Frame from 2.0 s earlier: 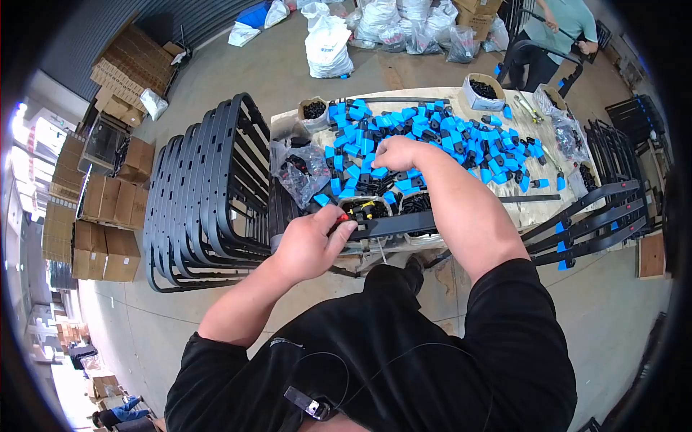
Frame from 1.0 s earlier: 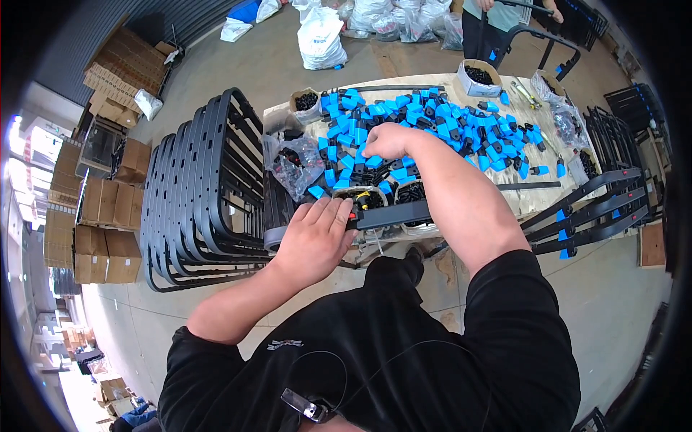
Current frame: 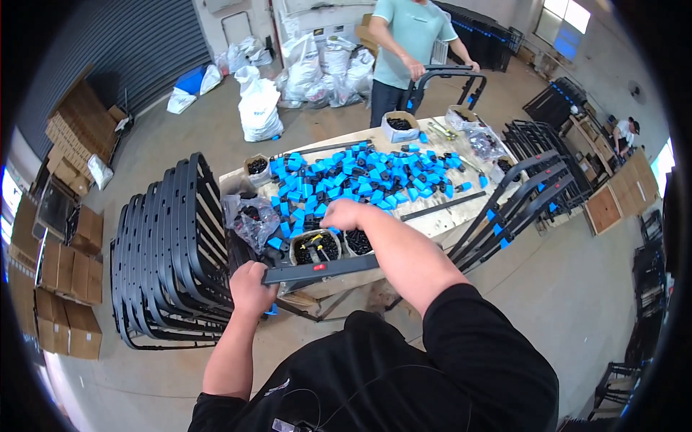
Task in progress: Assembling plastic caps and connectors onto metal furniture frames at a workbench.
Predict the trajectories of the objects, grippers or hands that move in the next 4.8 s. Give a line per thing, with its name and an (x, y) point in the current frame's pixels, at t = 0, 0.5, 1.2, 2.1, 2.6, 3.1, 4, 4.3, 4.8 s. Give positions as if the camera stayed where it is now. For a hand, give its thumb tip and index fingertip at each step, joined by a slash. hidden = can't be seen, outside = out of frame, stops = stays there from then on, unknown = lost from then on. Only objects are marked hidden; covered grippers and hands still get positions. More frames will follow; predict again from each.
black metal frame with blue connectors: (330, 267) (380, 283) (481, 268) (542, 209) (532, 193) (530, 218) stops
small red plastic insert: (320, 267) (377, 281) (488, 265) (549, 210) (540, 195) (547, 198) hidden hidden hidden
left hand: (274, 278)/(266, 273) (327, 293)/(322, 281) (497, 277)/(490, 271) (544, 234)/(537, 230) (538, 220)/(530, 216) (455, 284)/(441, 288) (223, 361)/(224, 362) (211, 344)/(212, 345) (114, 287)/(110, 289)
right hand: (321, 227)/(328, 225) (396, 230)/(396, 221) (542, 249)/(537, 256) (569, 309)/(565, 311) (533, 330)/(530, 334) (504, 328)/(504, 333) (409, 294)/(415, 293) (379, 285)/(386, 286) (336, 274)/(345, 275)

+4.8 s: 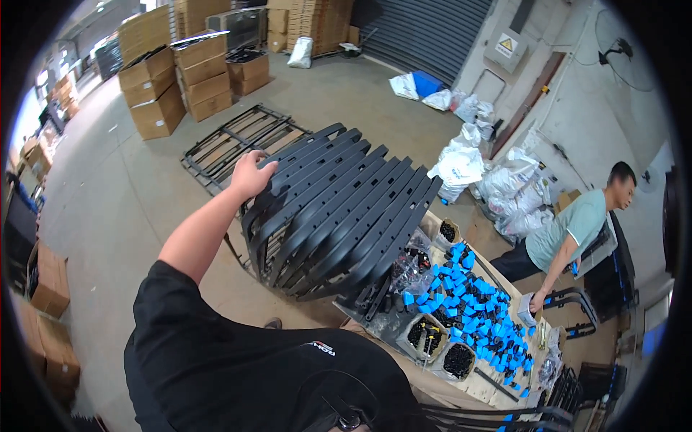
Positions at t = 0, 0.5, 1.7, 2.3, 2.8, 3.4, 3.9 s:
black metal frame: (292, 146) (291, 127) (119, 302) (149, 305) (193, 359) (354, 412) (441, 379)
left hand: (274, 164)/(263, 156) (277, 140)/(262, 138) (153, 357)/(143, 355) (194, 338)/(179, 337) (115, 319)/(111, 311) (266, 348)/(269, 356) (390, 334)/(386, 339)
right hand: (404, 353)/(404, 358) (373, 364)/(375, 371) outside (213, 369)/(219, 348) (277, 376)/(283, 374) outside (481, 406)/(487, 407)

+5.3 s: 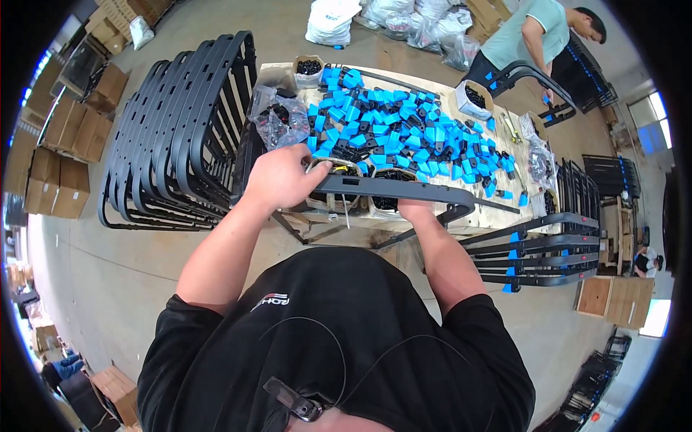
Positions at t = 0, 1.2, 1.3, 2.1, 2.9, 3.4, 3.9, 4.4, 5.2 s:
black metal frame: (362, 186) (376, 190) (376, 191) (358, 181) stops
handful of black screws: hidden (411, 216) (415, 222) hidden hidden hidden hidden hidden (434, 250)
left hand: (327, 166)/(304, 165) (306, 172)/(297, 163) (303, 182)/(296, 174) (339, 194)/(332, 187) (325, 191)/(325, 186) (323, 195)/(322, 190) (325, 194)/(325, 190) (324, 184)/(319, 184) (423, 250)/(427, 244)
right hand: (403, 195)/(402, 189) (407, 199)/(405, 209) (412, 209)/(411, 216) (445, 277)/(447, 281) (443, 273)/(447, 279) (436, 261)/(438, 268) (433, 260)/(434, 265) (440, 261)/(438, 269) (439, 233)/(433, 242)

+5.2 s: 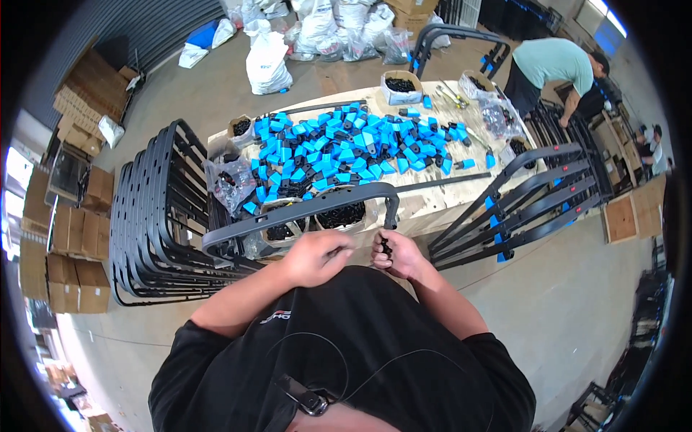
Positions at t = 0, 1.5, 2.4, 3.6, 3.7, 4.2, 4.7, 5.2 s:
black metal frame: (301, 210) (307, 228) (309, 226) (308, 227) (307, 225) (297, 211) stops
blue and black plastic connector: hidden hidden hidden (373, 148) (387, 159) (396, 240) (289, 240) (264, 240)
handful of black screws: (386, 248) hidden hidden hidden hidden (414, 231) (414, 241) (413, 248)
left hand: (346, 254)/(349, 248) (302, 197)/(295, 197) (302, 197)/(295, 197) (304, 197)/(297, 198) (304, 196)/(297, 197) (355, 255)/(356, 217) (298, 243)/(292, 238) (274, 241)/(273, 238)
right hand: (385, 231)/(382, 242) (351, 141)/(364, 142) (377, 167)/(376, 161) (371, 141)/(371, 150) (389, 150)/(383, 155) (394, 252)/(395, 227) (387, 259)/(390, 259) (399, 265)/(398, 270)

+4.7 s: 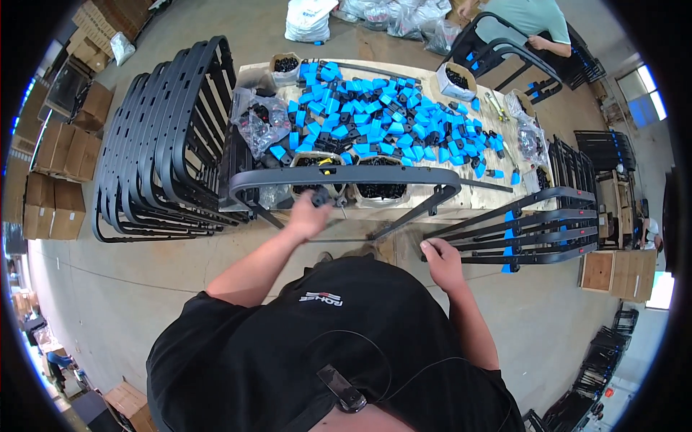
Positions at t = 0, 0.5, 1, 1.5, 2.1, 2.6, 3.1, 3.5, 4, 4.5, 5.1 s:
blue and black plastic connector: (319, 198) (292, 192) (382, 233) (414, 235) (421, 229) (421, 231) (422, 224) (424, 226) (422, 228) (425, 227) (419, 219)
handful of black screws: (465, 237) (455, 242) (447, 247) (447, 238) hidden hidden hidden hidden (435, 223) (433, 216) (442, 228)
left hand: (330, 204)/(321, 197) (304, 195)/(302, 191) (394, 227)/(392, 216) (419, 236)/(419, 230) (428, 232)/(417, 226) (427, 233)/(419, 231) (428, 230)/(420, 227) (430, 229)/(423, 228) (427, 226)/(423, 223) (428, 226)/(423, 225) (414, 226)/(407, 222)
right hand: (426, 245)/(426, 246) (429, 253)/(424, 258) (447, 232)/(438, 228) (442, 225)/(443, 229) (435, 207)/(430, 216) (434, 204)/(427, 213) (433, 205)/(427, 215) (431, 205)/(425, 213) (433, 207)/(430, 218) (432, 206)/(434, 218) (442, 203)/(434, 219)

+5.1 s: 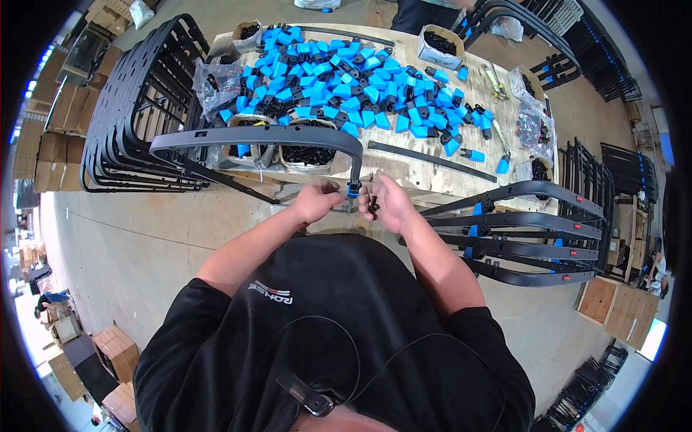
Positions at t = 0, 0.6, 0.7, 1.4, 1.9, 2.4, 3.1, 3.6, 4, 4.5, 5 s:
left hand: (342, 197)/(339, 192) (362, 215)/(366, 204) (361, 213)/(365, 202) (342, 190)/(338, 189) (345, 179)/(343, 189) (345, 174)/(342, 189) (343, 189)/(346, 184) (341, 182)/(344, 184) (345, 181)/(347, 189) (346, 178)/(339, 192) (345, 177)/(339, 191)
right hand: (377, 175)/(363, 192) (379, 172)/(352, 186) (377, 175)/(353, 187) (363, 192)/(363, 195) (357, 190)/(365, 188) stops

